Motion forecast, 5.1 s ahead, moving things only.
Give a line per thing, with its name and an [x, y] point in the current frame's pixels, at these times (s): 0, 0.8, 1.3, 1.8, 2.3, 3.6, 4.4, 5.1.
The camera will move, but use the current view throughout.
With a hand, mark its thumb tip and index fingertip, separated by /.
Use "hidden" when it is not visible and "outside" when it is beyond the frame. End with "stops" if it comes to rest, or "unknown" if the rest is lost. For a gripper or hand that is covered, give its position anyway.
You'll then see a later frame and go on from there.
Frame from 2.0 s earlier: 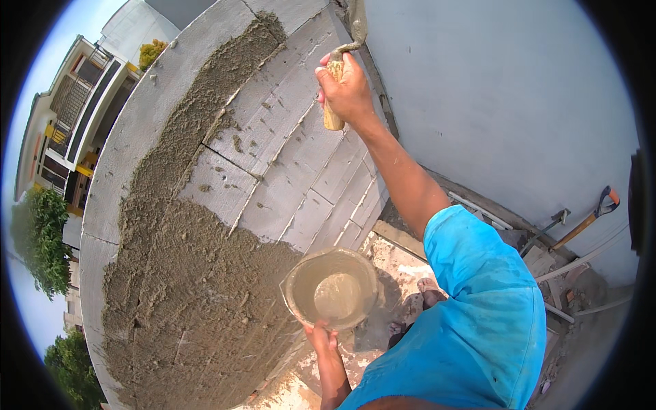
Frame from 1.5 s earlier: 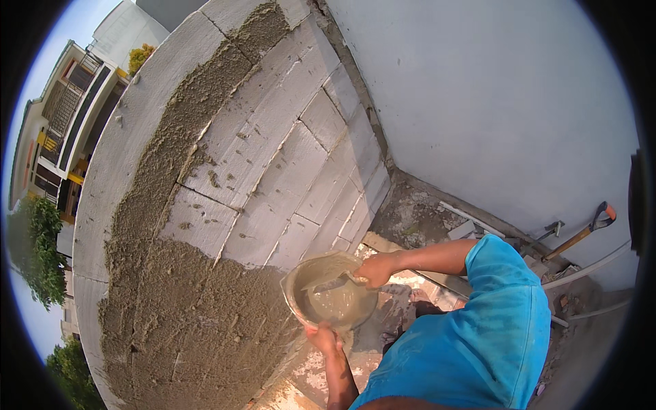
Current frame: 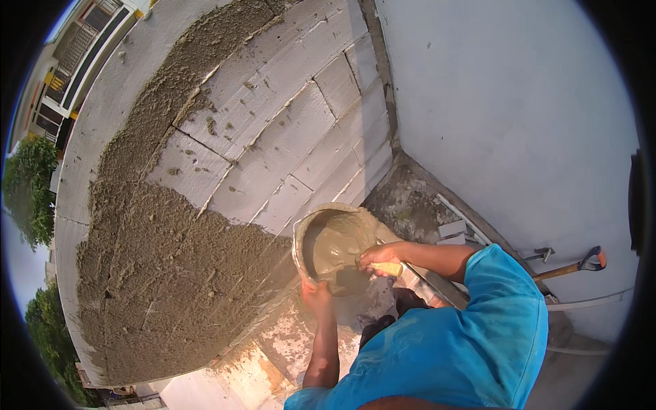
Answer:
mortar-coated bucket: [334, 247] [308, 278] [326, 256] [299, 289] [287, 307] [277, 310] [272, 316] [269, 322]
trowel with yellow wooden handle: [356, 263] [320, 43] [347, 271] [349, 71] [305, 303] [279, 297] [266, 136] [279, 343]
left hand: [321, 283]/[304, 269] [298, 313]/[282, 301] [312, 288]/[300, 275] [292, 318]/[280, 307] [278, 329]/[265, 314] [269, 338]/[260, 327] [260, 342]/[248, 329] [253, 339]/[247, 327]
right hand: [360, 271]/[363, 271] [324, 88]/[329, 82] [353, 273]/[354, 274] [317, 93]/[321, 86] [316, 318]/[313, 306] [301, 315]/[297, 306] [236, 165]/[248, 154] [284, 347]/[285, 349]

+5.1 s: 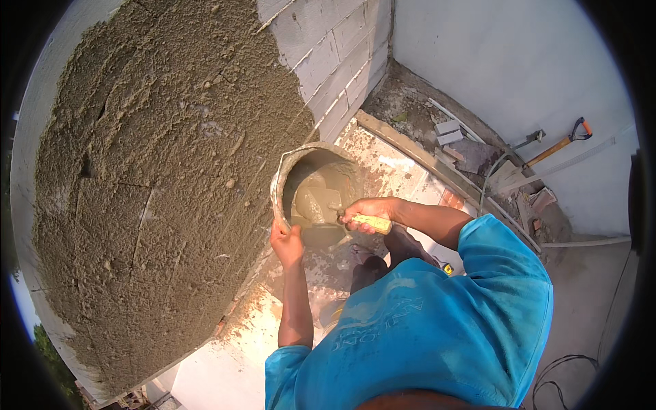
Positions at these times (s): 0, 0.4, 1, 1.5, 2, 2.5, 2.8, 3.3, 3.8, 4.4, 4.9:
mortar-coated bucket: [318, 194] [295, 215] [290, 229] [292, 192] [286, 249] [319, 186] [306, 168] [292, 218] [329, 152] [320, 183] [339, 147]
trowel with yellow wooden handle: [338, 214] [338, 52] [312, 202] [335, 167] [272, 52] [340, 197] [354, 108] [261, 113] [352, 164] outside [361, 160]
left hand: [297, 226]/[286, 212] [282, 252]/[268, 240] [279, 263]/[268, 252] [283, 224]/[270, 212] [275, 281]/[264, 271] [300, 221]/[291, 210] [296, 204]/[281, 191] [282, 249]/[269, 237] [310, 185]/[300, 174] [313, 219]/[296, 208] [330, 179]/[321, 171]
right hand: [346, 219]/[347, 222] [319, 87]/[311, 77] [331, 227]/[328, 220] [349, 182]/[342, 183] [286, 94]/[294, 87] [345, 207]/[347, 208] [372, 126]/[368, 127] [294, 108]/[293, 98] [363, 172]/[364, 173] [348, 12]/[353, 9] [367, 165]/[368, 170]

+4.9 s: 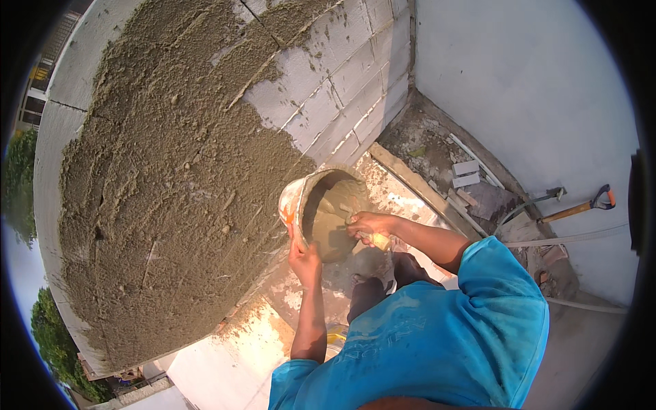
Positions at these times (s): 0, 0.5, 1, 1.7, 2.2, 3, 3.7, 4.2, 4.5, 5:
mortar-coated bucket: [325, 212] [294, 242] [281, 278] [294, 254] [299, 248] [306, 223] [356, 162] [318, 198] [312, 210] [354, 166]
trowel with yellow wooden handle: [346, 225] [334, 111] [262, 271] [319, 233] [324, 264] [342, 9] [381, 184] [431, 27] [353, 9] [352, 183]
left hand: [311, 245]/[303, 235] [280, 273]/[270, 261] [267, 301]/[255, 286] [281, 277]/[275, 267] [288, 280]/[274, 261] [294, 258]/[281, 245] [332, 194]/[324, 181] [305, 232]/[291, 218] [297, 245]/[286, 232] [332, 195]/[325, 182]
right hand: [351, 233]/[352, 236] [330, 152]/[320, 146] [287, 276]/[281, 266] [329, 253]/[334, 242] [331, 271]/[335, 274] [339, 56]/[346, 53] [390, 193]/[392, 197] [417, 39]/[411, 37] [357, 52]/[365, 47] [365, 200]/[367, 197]

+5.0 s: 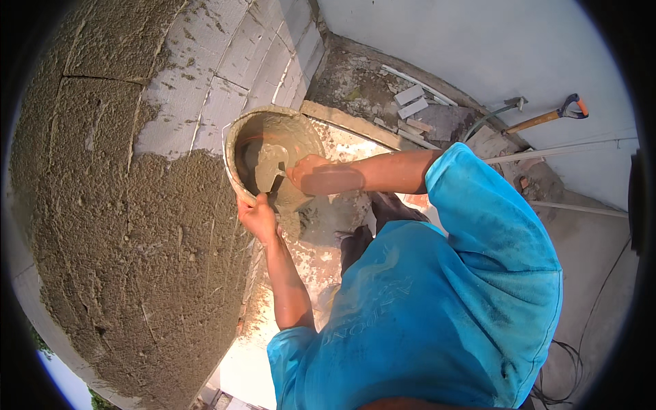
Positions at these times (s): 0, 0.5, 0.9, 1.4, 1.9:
mortar-coated bucket: [274, 157] [278, 137] [279, 117] [258, 195] [258, 156]
trowel with yellow wooden handle: [281, 170] [314, 126] [307, 139] outside [288, 140]
left hand: [263, 196]/[251, 185] [272, 179]/[257, 165] [266, 161]/[255, 152] [253, 233]/[238, 223] [265, 194]/[254, 190]
right hand: [301, 182]/[302, 177] [320, 147]/[324, 146] [320, 142]/[324, 149] outside [308, 160]/[306, 152]

